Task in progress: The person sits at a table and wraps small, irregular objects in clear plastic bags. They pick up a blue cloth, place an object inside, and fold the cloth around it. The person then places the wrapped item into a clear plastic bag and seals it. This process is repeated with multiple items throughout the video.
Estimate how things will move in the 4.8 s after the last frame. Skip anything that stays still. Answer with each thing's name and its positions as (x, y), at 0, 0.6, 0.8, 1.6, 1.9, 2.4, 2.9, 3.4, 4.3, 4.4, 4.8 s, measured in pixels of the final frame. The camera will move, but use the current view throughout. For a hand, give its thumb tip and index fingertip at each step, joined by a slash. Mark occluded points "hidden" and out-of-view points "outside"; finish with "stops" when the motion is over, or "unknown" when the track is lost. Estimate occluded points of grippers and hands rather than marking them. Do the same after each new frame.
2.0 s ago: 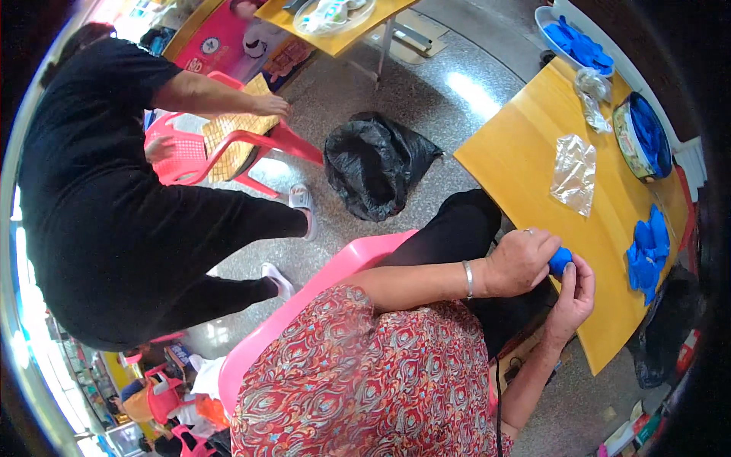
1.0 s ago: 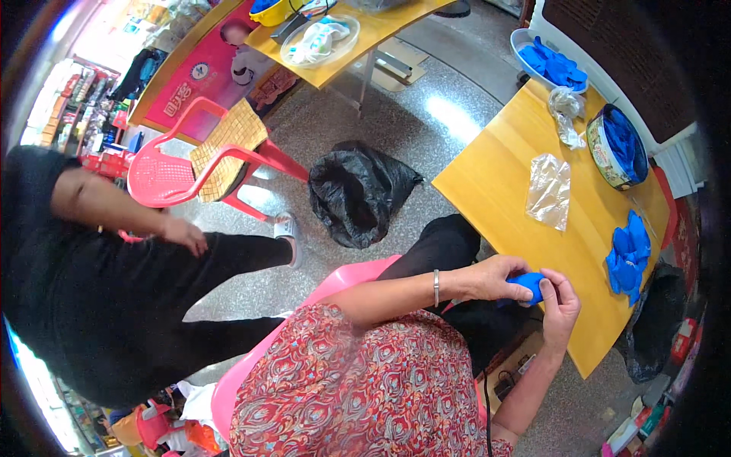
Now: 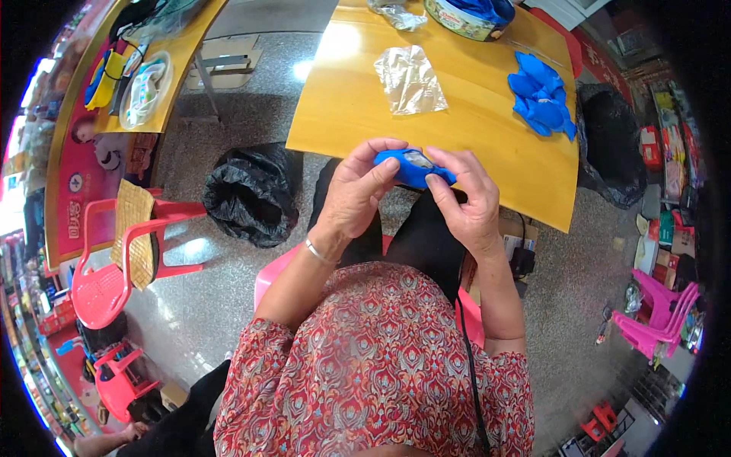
blue fish-shaped cloth pouch: (411, 168) (411, 176) (415, 173) (424, 171) (422, 173) (433, 164) (470, 158) (430, 165) (418, 180) (423, 179) (434, 197)
left hand: (392, 161)/(398, 143) (387, 164)/(394, 151) (405, 171)/(405, 143) (400, 163)/(402, 159) (412, 163)/(415, 157) (372, 136)/(393, 136) (388, 165)/(394, 161) (424, 167)/(432, 154) (430, 185)/(427, 161) (436, 186)/(435, 160) (444, 202)/(442, 169)
right hand: (433, 177)/(432, 154) (423, 192)/(426, 172) (429, 187)/(431, 166) (430, 187)/(440, 153) (433, 183)/(438, 159) (456, 169)/(453, 158) (481, 154)/(481, 154) (447, 187)/(453, 169) (417, 219)/(423, 200) (425, 212)/(430, 193) (443, 227)/(434, 199)

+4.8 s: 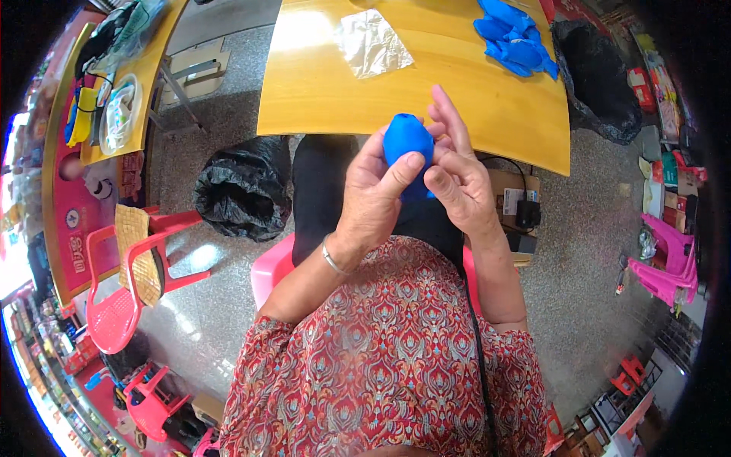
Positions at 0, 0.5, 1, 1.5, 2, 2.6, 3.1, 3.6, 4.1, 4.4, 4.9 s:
blue fish-shaped cloth pouch: (409, 149) (416, 146) (387, 171) (392, 177) (411, 172) (401, 164) (401, 167) (410, 164) (401, 161) (400, 152) (393, 141)
left hand: (419, 152)/(414, 119) (421, 151)/(422, 121) (436, 163)/(438, 133) (417, 165)/(422, 149) (410, 177)/(415, 166) (406, 174)/(393, 145) (383, 162)/(380, 152) (400, 186)/(397, 160) (390, 179)/(384, 164) (391, 161)/(384, 131) (384, 143)/(389, 134)
right hand: (423, 178)/(410, 151) (429, 169)/(432, 152) (450, 198)/(430, 128) (412, 135)/(407, 128) (423, 124)/(422, 133) (421, 128)/(419, 139) (407, 174)/(404, 147) (425, 168)/(423, 135) (416, 162)/(414, 145) (428, 145)/(427, 135) (422, 136)/(423, 126)

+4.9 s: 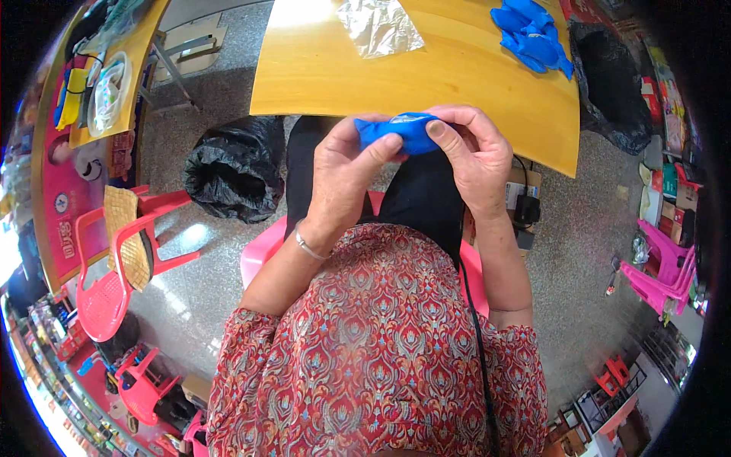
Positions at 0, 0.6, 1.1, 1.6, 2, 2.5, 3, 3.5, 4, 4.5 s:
blue fish-shaped cloth pouch: (402, 133) (427, 125) (458, 102) (441, 111) (466, 103) (557, 48) (546, 30) (535, 38) stops
left hand: (389, 131)/(394, 121) (330, 99)/(348, 102) (352, 110)/(360, 108) (445, 120)/(440, 103) (432, 86)/(434, 75) (412, 96)/(414, 88) (409, 98)/(412, 91) (415, 99)/(418, 92) (386, 86)/(390, 81) (370, 57)/(367, 42)
right hand: (431, 126)/(433, 115) (447, 119)/(441, 115) (471, 99)/(473, 97) (453, 129)/(449, 108) (471, 108)/(472, 92) (551, 47)/(554, 39) (547, 34)/(546, 21) (544, 42)/(540, 31) outside outside

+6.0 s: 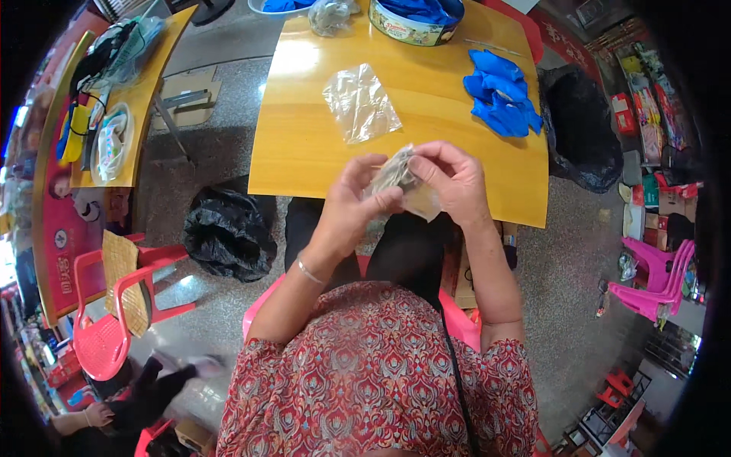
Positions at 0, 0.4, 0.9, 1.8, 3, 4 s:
clear plastic bag with dried herb filling: (399, 179) (397, 181) (391, 169) (418, 187) (428, 153) (402, 179)
left hand: (399, 190)/(390, 162) (387, 186)/(383, 170) (375, 171)/(371, 156) (393, 182)/(394, 165) (347, 164)/(346, 158) (404, 177)/(394, 157)
right hand: (408, 167)/(407, 157) (412, 159)/(408, 154) (411, 167)/(401, 164) (450, 162)/(446, 157) (437, 151)/(434, 150) (428, 166)/(426, 150)

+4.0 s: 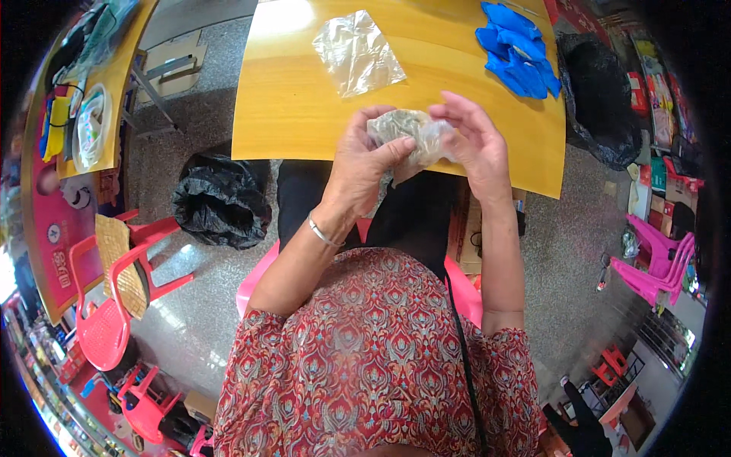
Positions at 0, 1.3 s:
clear plastic bag with dried herb filling: (409, 137) (436, 123)
left hand: (411, 136)/(399, 112) (404, 111)/(404, 97)
right hand: (441, 124)/(438, 105) (464, 125)/(461, 108)

